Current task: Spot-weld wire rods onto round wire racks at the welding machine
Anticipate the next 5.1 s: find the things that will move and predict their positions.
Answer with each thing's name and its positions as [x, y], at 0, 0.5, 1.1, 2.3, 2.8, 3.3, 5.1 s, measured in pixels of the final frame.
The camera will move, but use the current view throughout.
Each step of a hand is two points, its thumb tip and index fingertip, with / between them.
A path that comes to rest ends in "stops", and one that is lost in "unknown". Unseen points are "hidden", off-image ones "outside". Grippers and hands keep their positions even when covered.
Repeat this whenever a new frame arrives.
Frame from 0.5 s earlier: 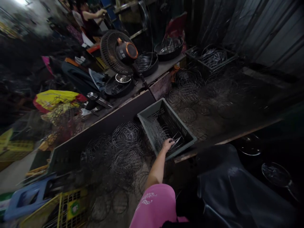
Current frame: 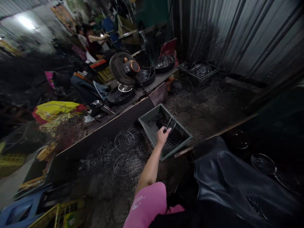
round wire rack: [171, 124] outside outside outside outside outside outside
left hand: [171, 129]/[169, 132] outside/[261, 224] outside outside outside outside/[302, 190] unknown

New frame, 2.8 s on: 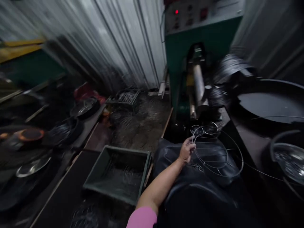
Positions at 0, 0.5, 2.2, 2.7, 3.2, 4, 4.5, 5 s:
round wire rack: [215, 154] [217, 154] [223, 150] [214, 148] [221, 148] [202, 134] [200, 126] [201, 126]

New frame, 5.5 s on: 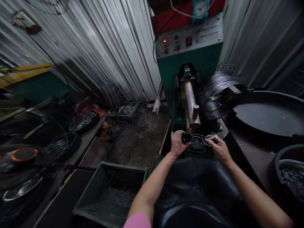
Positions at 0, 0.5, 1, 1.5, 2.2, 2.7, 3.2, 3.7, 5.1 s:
left hand: [190, 142]/[186, 134] [188, 142]/[185, 133] [188, 142]/[185, 132] [188, 142]/[186, 132] [209, 160]/[200, 148] [206, 158]/[201, 151] [186, 141]/[186, 137] [211, 153]/[199, 146] [196, 147]/[190, 145]
right hand: [205, 139]/[207, 142] [205, 138]/[207, 141] [204, 139]/[207, 142] [208, 140]/[208, 139] [216, 149]/[211, 147] [214, 149]/[210, 147] [213, 148]/[210, 147] [216, 150]/[213, 148] [213, 152]/[211, 149]

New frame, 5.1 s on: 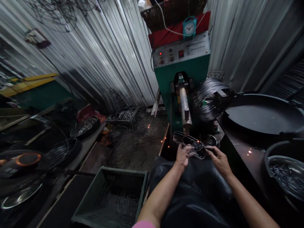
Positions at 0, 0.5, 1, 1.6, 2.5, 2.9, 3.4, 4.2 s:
left hand: [191, 146]/[185, 144] [180, 141]/[180, 142] [183, 144]/[181, 145] [201, 155]/[188, 146] [202, 155]/[192, 149] [195, 150]/[186, 146] [192, 144]/[184, 141] [178, 139]/[175, 141]
right hand: [206, 149]/[204, 147] [192, 138]/[192, 140] [201, 142]/[201, 137] [207, 150]/[205, 149] [206, 151]/[205, 154] [199, 146]/[198, 147] [194, 138]/[193, 140] [194, 139]/[194, 141]

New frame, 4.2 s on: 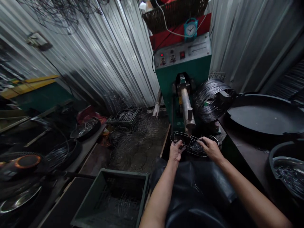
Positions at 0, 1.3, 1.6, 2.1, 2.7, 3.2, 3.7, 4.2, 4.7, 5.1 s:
round wire rack: [190, 143] [194, 145] [191, 143] [188, 144] [188, 143] [192, 145] [190, 146] [190, 152] [190, 156] [189, 157]
left hand: [181, 141]/[178, 142] [191, 144]/[189, 146] [186, 140]/[185, 142] [186, 143]/[184, 144] [185, 142]/[184, 143] [185, 141]/[186, 144] [176, 142]/[180, 146] [185, 151]/[183, 150] [195, 162]/[187, 156] [197, 165]/[191, 161]
right hand: [197, 141]/[197, 143] [204, 144]/[200, 144] [197, 139]/[194, 140] [195, 142]/[196, 144] [194, 139]/[196, 142] [205, 146]/[205, 144] [202, 147]/[203, 151] [196, 147]/[196, 150] [196, 156]/[200, 158] [196, 159]/[204, 163]

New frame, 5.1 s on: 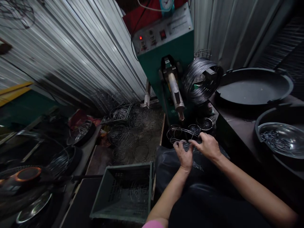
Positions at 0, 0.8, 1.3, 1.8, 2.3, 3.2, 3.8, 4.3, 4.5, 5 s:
round wire rack: [184, 138] [182, 131] [182, 127] [184, 126] [184, 126] [185, 130] stops
left hand: [192, 143]/[187, 141] [184, 134]/[181, 131] [182, 128]/[179, 128] [181, 125]/[179, 126] [179, 125]/[178, 126] [169, 125]/[172, 128] [170, 125]/[171, 128] [170, 123]/[173, 126] [171, 123]/[173, 126] [181, 130]/[175, 128]
right hand: [191, 138]/[198, 140] [190, 131]/[188, 131] [189, 126]/[186, 127] [189, 123]/[186, 124] [196, 123]/[194, 120] [190, 125]/[189, 126] [190, 126]/[189, 128] [190, 124]/[190, 126] stops

